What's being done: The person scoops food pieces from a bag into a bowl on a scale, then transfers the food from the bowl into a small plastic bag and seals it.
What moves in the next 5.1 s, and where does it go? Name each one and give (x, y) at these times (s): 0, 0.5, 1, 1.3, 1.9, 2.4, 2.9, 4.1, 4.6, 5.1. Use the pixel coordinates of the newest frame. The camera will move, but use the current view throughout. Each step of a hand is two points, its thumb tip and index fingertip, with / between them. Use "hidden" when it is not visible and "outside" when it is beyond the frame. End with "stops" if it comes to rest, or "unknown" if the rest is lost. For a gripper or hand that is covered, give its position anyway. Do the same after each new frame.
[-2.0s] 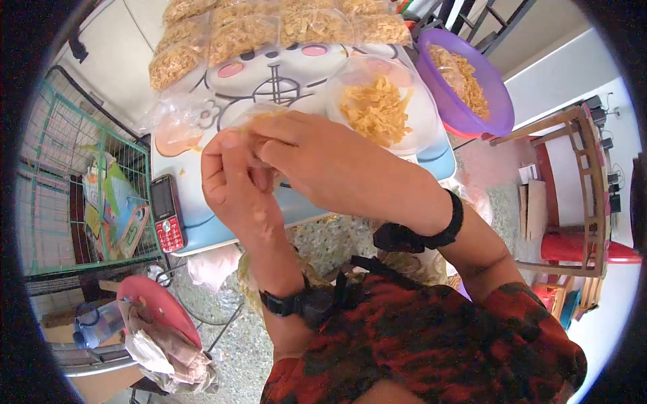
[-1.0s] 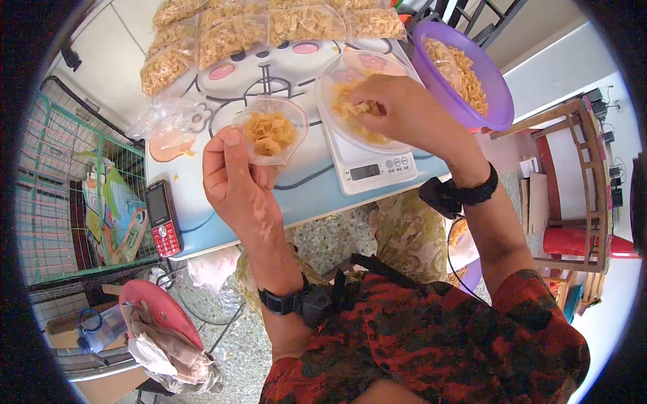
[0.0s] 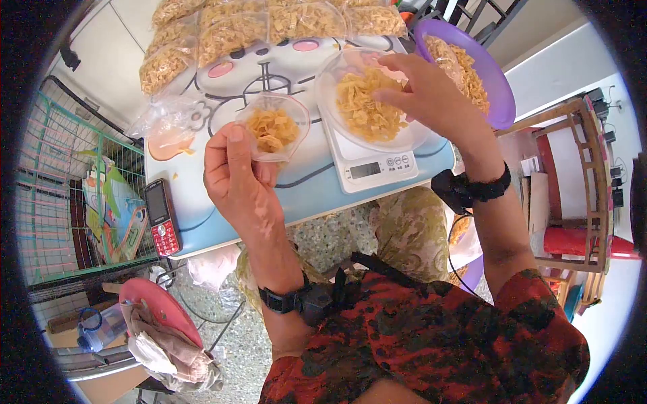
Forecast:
small clear plastic bag of chips: (272, 130) (270, 130) (273, 129) (271, 129) (272, 129) (272, 129) (274, 129) (248, 146) stops
handful of yellow chips: hidden hidden hidden hidden (391, 94) (376, 116) (412, 73) (245, 140) (240, 138) (247, 142)
left hand: (231, 131)/(235, 125) (231, 131)/(236, 126) (234, 129)/(239, 128) (232, 130)/(239, 127) (232, 128)/(241, 129) (232, 130)/(240, 126) (234, 128)/(240, 127) (217, 138)/(228, 137) (208, 141)/(221, 138) (213, 141)/(219, 135)
right hand: (384, 92)/(382, 60) (392, 79)/(394, 75) (384, 94)/(382, 72) (391, 86)/(392, 71) (386, 107)/(379, 84) (387, 125)/(370, 104) (409, 70)/(396, 68) (245, 147)/(265, 131) (253, 148)/(268, 131) (266, 153)/(274, 144)

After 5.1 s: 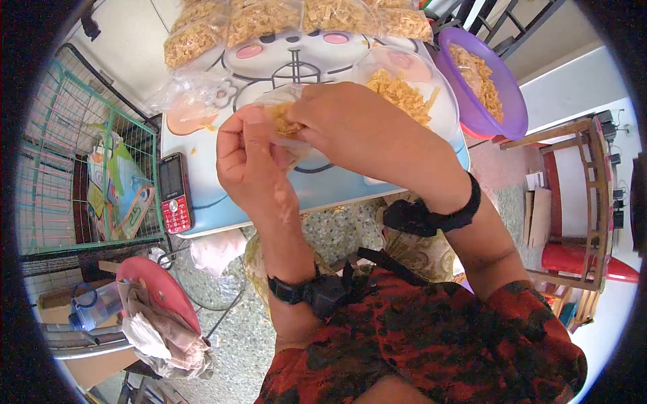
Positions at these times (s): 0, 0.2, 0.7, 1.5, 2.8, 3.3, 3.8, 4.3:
small clear plastic bag of chips: (284, 123) (283, 123) (301, 120) (316, 114) stops
handful of yellow chips: hidden hidden hidden (395, 87) (414, 111) (427, 85) (417, 91) (396, 107)
left hand: (251, 113)/(256, 109) (251, 113)/(258, 110) (254, 112)/(261, 111) (272, 105)/(277, 106) stops
right hand: (304, 132)/(311, 125) (304, 139)/(308, 132) (351, 109)/(332, 93) (391, 95)/(385, 79) (431, 121)/(402, 93) (423, 96)/(420, 84) (412, 103)/(405, 83) (396, 115)/(394, 94)

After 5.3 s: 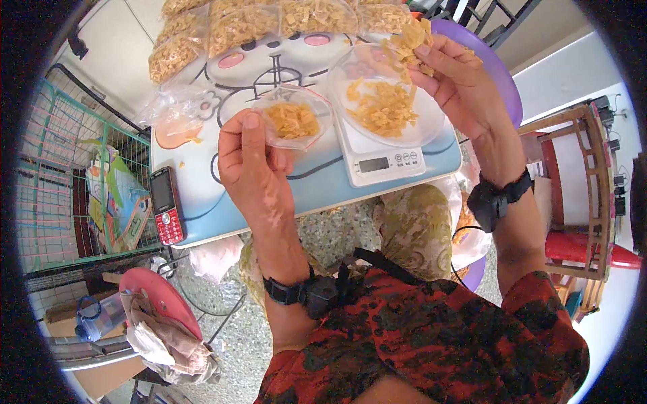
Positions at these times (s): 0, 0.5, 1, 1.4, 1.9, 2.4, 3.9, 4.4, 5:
small clear plastic bag of chips: (292, 121) (272, 128) (269, 131) (269, 135) (265, 133) (263, 132) (259, 134) (258, 133) (253, 150)
handful of yellow chips: (409, 45) (278, 115) (276, 131) (273, 131) (264, 129) (258, 122) hidden hidden hidden
left hand: (249, 117)/(255, 114) (240, 118)/(248, 119) (246, 118)/(256, 121) (229, 123)/(244, 123) (226, 125)/(239, 124) (225, 124)/(235, 125) (212, 130)/(219, 127) (213, 129)/(221, 128) (216, 128)/(225, 128)
right hand: (429, 48)/(418, 43) (300, 122)/(291, 108) (289, 127)/(286, 125) (289, 144)/(268, 120) (283, 132)/(282, 126) (297, 132)/(290, 126) (275, 88)/(274, 83) (259, 86)/(260, 73) (262, 147)/(259, 138)

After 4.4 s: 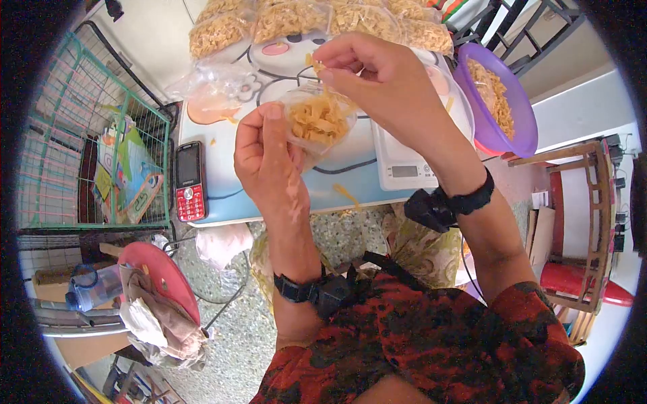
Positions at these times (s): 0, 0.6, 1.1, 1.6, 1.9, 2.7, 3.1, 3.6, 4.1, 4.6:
small clear plastic bag of chips: (316, 120) (309, 135) (302, 118) (309, 117) (311, 117) (346, 111) (345, 111) (346, 112) (354, 112) (352, 113)
handful of yellow chips: hidden hidden hidden hidden hidden (420, 128) (440, 115) (439, 105) (444, 86) (423, 116)
left hand: (272, 107)/(278, 109) (276, 106)/(283, 109) (260, 109)/(269, 111) (267, 112)/(268, 108) (268, 114)/(269, 111) (303, 101)/(307, 103) (303, 101)/(308, 100) (302, 102)/(305, 101) (311, 100)/(315, 100) (309, 100)/(313, 101)
right hand: (329, 76)/(328, 65) (317, 135)/(313, 126) (356, 142)/(339, 125) (350, 199)/(352, 189) (346, 219)/(347, 206) (429, 137)/(414, 117) (446, 125)/(436, 92) (435, 105)/(441, 96) (441, 95)/(434, 85) (428, 130)/(416, 88)

